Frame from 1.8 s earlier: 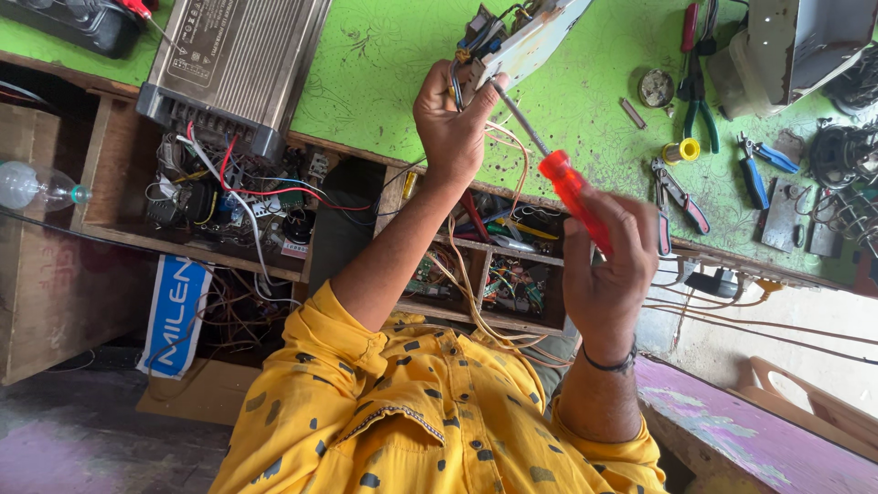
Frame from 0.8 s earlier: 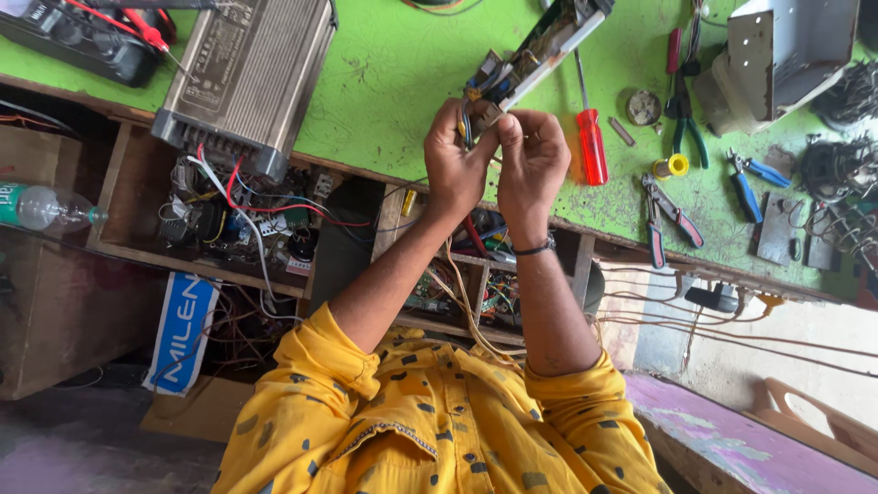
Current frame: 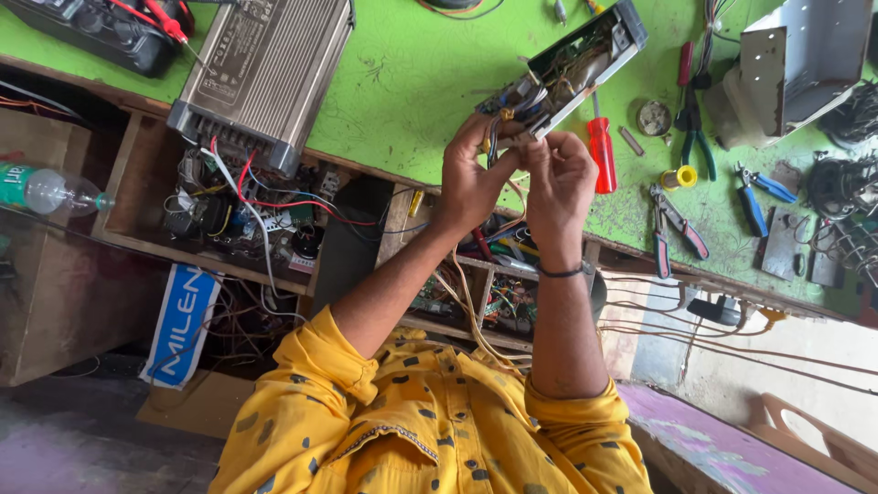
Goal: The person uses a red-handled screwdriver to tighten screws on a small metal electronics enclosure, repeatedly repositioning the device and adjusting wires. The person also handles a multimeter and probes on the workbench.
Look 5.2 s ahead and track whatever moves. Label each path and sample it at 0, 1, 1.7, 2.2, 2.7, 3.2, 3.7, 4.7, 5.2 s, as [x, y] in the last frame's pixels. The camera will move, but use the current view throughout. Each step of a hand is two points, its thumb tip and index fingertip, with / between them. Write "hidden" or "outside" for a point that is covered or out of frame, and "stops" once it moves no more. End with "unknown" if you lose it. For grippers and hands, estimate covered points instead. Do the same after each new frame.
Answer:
red-handled screwdriver: [598, 136] [598, 136] [598, 136] [632, 128] [574, 206] [571, 209] [571, 204] stops
small metal electronics enclosure with wires: [565, 71] [575, 68] [561, 59] [552, 57] [559, 61] [559, 65] [552, 66] [550, 67] [546, 71]
narrow circuit board with blue capacitors: [521, 102] [535, 104] [518, 84] [503, 70] [509, 77] [510, 80] [505, 76] stops
left hand: [521, 149]/[521, 129] [532, 129]/[534, 130] [528, 147]/[519, 116] [517, 108]/[496, 106] [527, 115]/[505, 111] [524, 115]/[504, 116] [522, 112]/[508, 115] [517, 110]/[503, 108] [515, 111]/[504, 107]
right hand: [533, 139]/[530, 138] [548, 137]/[533, 149] [560, 143]/[561, 133] [621, 159]/[649, 153] [596, 240]/[615, 225] [597, 243]/[601, 229] [598, 243]/[636, 219] [588, 244]/[640, 218] [576, 244]/[630, 218]

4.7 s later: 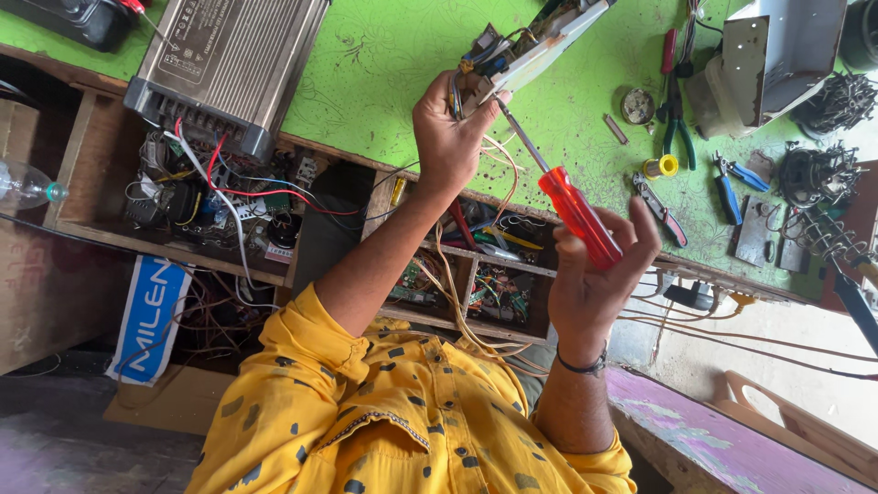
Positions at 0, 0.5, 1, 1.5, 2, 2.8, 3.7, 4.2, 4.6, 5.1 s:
red-handled screwdriver: [560, 189] [557, 189] [602, 164] [587, 133] stops
small metal electronics enclosure with wires: [536, 49] [532, 53] [523, 60] [536, 73] [546, 89] [510, 74] [464, 104] [473, 85] [469, 95] [470, 106]
narrow circuit board with blue capacitors: [488, 54] [486, 53] [484, 54] [500, 84] [513, 107] [459, 105] [447, 128] [458, 114] stops
left hand: [502, 94]/[488, 91] [500, 95]/[489, 90] [493, 100]/[482, 97] [501, 131]/[495, 120] [500, 154]/[504, 132] [462, 160]/[450, 150] [442, 175]/[457, 170] [461, 167]/[463, 156] [464, 163]/[462, 147] [426, 148]/[420, 122]
right hand: [573, 232]/[624, 206] [561, 232]/[615, 206] [596, 200]/[622, 186] [529, 135]/[522, 131] [522, 145]/[512, 151] [481, 163]/[494, 147] [530, 177]/[529, 167] [613, 153]/[618, 145] [504, 163]/[508, 158] [584, 164]/[584, 167]

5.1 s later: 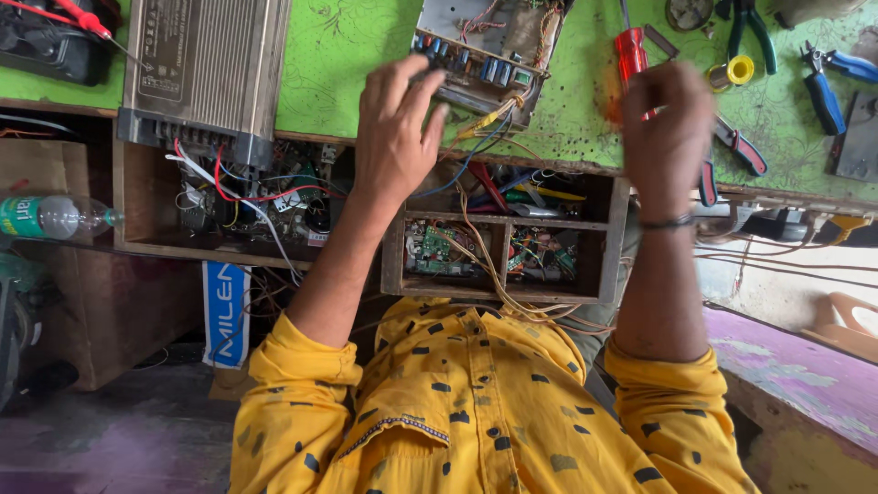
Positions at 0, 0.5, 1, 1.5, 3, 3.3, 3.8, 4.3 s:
red-handled screwdriver: [630, 49] [627, 52] [618, 134] [550, 138] [548, 277] [524, 292] [517, 281] [508, 276]
small metal electronics enclosure with wires: [487, 48] [489, 40] [487, 3] [481, 2] [475, 9] stops
narrow circuit board with blue capacitors: [476, 63] [483, 67] [468, 26] outside [464, 47] stops
left hand: [445, 107]/[433, 79] [473, 100]/[438, 95] [472, 60]/outside [473, 48]/outside [456, 256]/[474, 245] [457, 273]/[458, 271] [447, 255]/[451, 240] [447, 259]/[447, 253]
right hand: [635, 89]/[635, 93] [613, 80]/[648, 45] [639, 169]/[661, 150] [577, 175]/[600, 159] [546, 312]/[534, 267] [513, 313]/[497, 277] [513, 304]/[502, 265] [504, 301]/[491, 261]

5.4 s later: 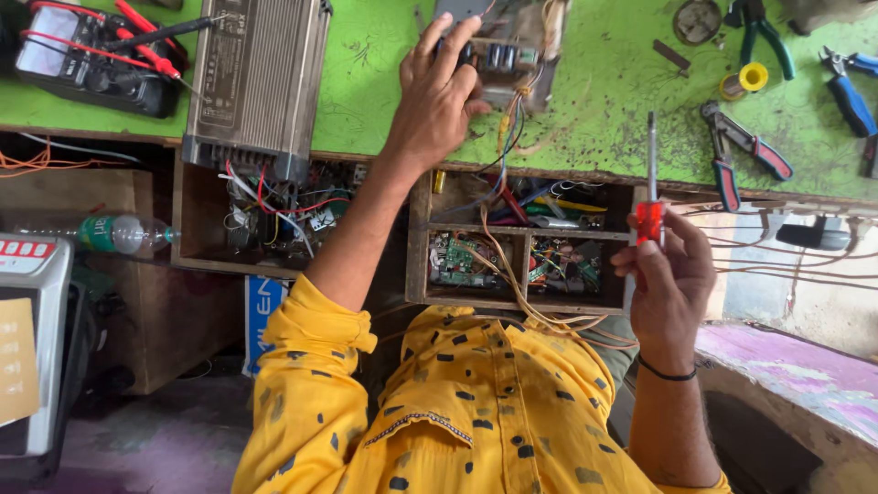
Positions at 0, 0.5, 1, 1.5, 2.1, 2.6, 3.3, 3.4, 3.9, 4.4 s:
red-handled screwdriver: [650, 217] [499, 176] [476, 167] [476, 167] [481, 153] [483, 148] [482, 145] stops
small metal electronics enclosure with wires: [501, 44] [434, 38] [425, 48] [424, 51] [415, 43] [412, 47] [413, 43] stops
left hand: [486, 103]/[467, 91] [407, 95]/[398, 50] [405, 88]/[391, 39] [406, 92]/[387, 42] [405, 100]/[390, 48] [402, 87]/[379, 49] [390, 84]/[375, 39] [391, 82]/[374, 41] [385, 79]/[360, 34] [395, 77]/[369, 33]
right hand: [647, 245]/[662, 212] [506, 206]/[518, 166] [481, 199]/[490, 159] [481, 200]/[491, 162] [497, 176]/[512, 136] [500, 183]/[518, 151] [532, 169]/[537, 141] [509, 175]/[535, 144] [515, 172]/[507, 157] [531, 167]/[526, 142]

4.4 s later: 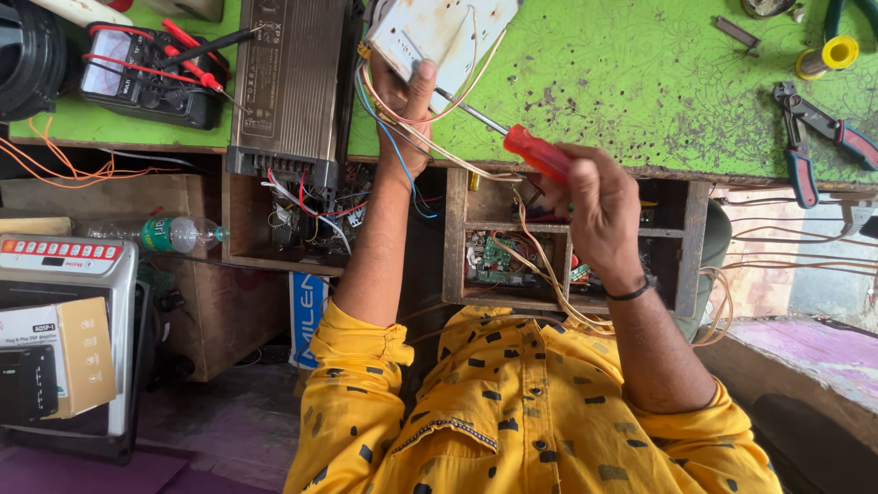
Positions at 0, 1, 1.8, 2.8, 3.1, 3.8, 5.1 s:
red-handled screwdriver: [523, 143] [527, 135] outside outside stops
small metal electronics enclosure with wires: [439, 38] outside [444, 6] [467, 4] [475, 3] [482, 10] [571, 42]
narrow circuit board with blue capacitors: hidden hidden hidden [407, 26] [409, 30] [419, 39] [559, 89]
left hand: [428, 76]/[400, 30] [444, 59]/[419, 38] [433, 67]/[397, 18] [457, 70]/[432, 43] [463, 73]/[439, 45] [463, 84]/[427, 40] [526, 153]/[536, 55]
right hand: [575, 167]/[568, 138] [573, 158]/[584, 126] outside [454, 100]/[464, 90] [458, 96]/[472, 91] [460, 104]/[472, 101] [609, 104]/[631, 63]

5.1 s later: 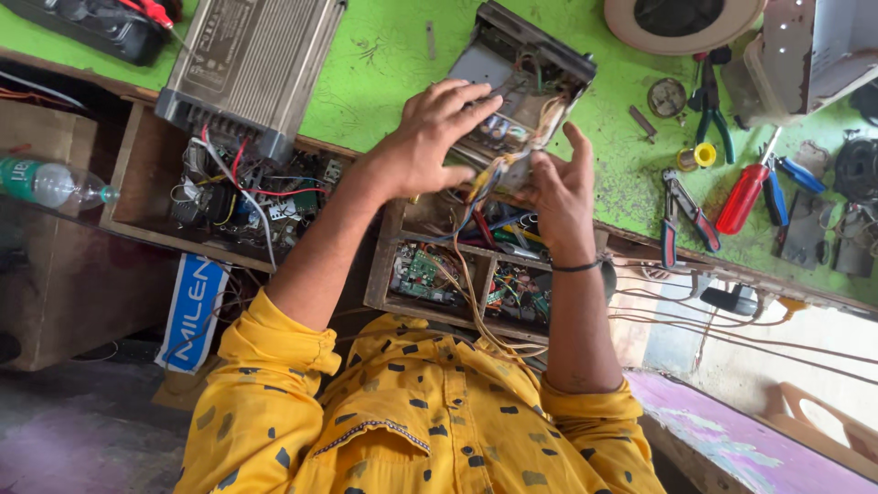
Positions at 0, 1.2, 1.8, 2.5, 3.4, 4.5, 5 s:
red-handled screwdriver: [752, 181] [752, 181] [752, 181] [773, 198] [463, 312] [487, 295] [494, 303]
small metal electronics enclosure with wires: [519, 93] [490, 98] stops
narrow circuit board with blue capacitors: [502, 130] [489, 119] [492, 133] [497, 124] [488, 127] stops
left hand: [464, 179]/[488, 95] [451, 102]/[463, 110] [467, 116]/[440, 94] [486, 147]/[477, 110] [65, 255]/[50, 194] [442, 286]/[451, 280] [474, 255]/[477, 248]
right hand: [540, 153]/[560, 125] [521, 149]/[580, 100] [589, 125]/[591, 112] [762, 213]/[776, 211] [456, 329]/[466, 284] [481, 324]/[485, 284] [487, 321]/[489, 298]

